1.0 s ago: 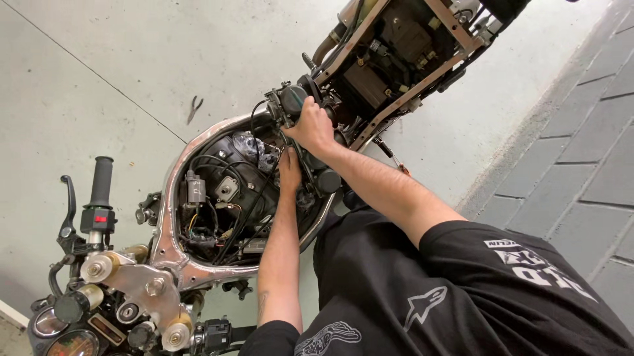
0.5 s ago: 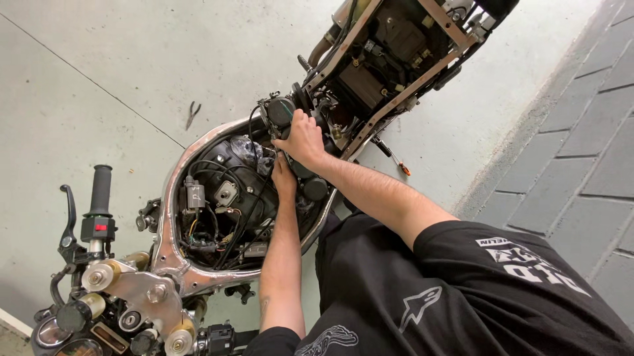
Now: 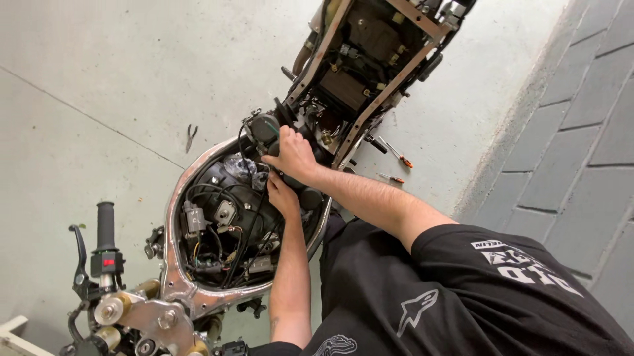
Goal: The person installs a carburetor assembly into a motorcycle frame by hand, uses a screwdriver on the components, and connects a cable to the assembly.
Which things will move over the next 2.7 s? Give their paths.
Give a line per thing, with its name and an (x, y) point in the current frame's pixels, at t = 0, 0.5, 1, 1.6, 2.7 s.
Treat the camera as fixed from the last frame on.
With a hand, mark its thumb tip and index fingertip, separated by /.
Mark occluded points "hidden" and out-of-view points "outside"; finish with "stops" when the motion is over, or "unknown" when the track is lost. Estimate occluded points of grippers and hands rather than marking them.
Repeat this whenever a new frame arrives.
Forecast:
small dark teal stick-shaped tool: (272, 129) (388, 152) (505, 239) (424, 196) (400, 167)
left hand: (270, 171)/(273, 174) (268, 178)/(272, 183) (326, 196)/(304, 202) (396, 242)/(377, 227) (383, 227)/(368, 218)
right hand: (264, 163)/(282, 140) (363, 160)/(376, 164) (489, 248)/(488, 246) (414, 205)/(413, 203) (399, 211)/(402, 217)

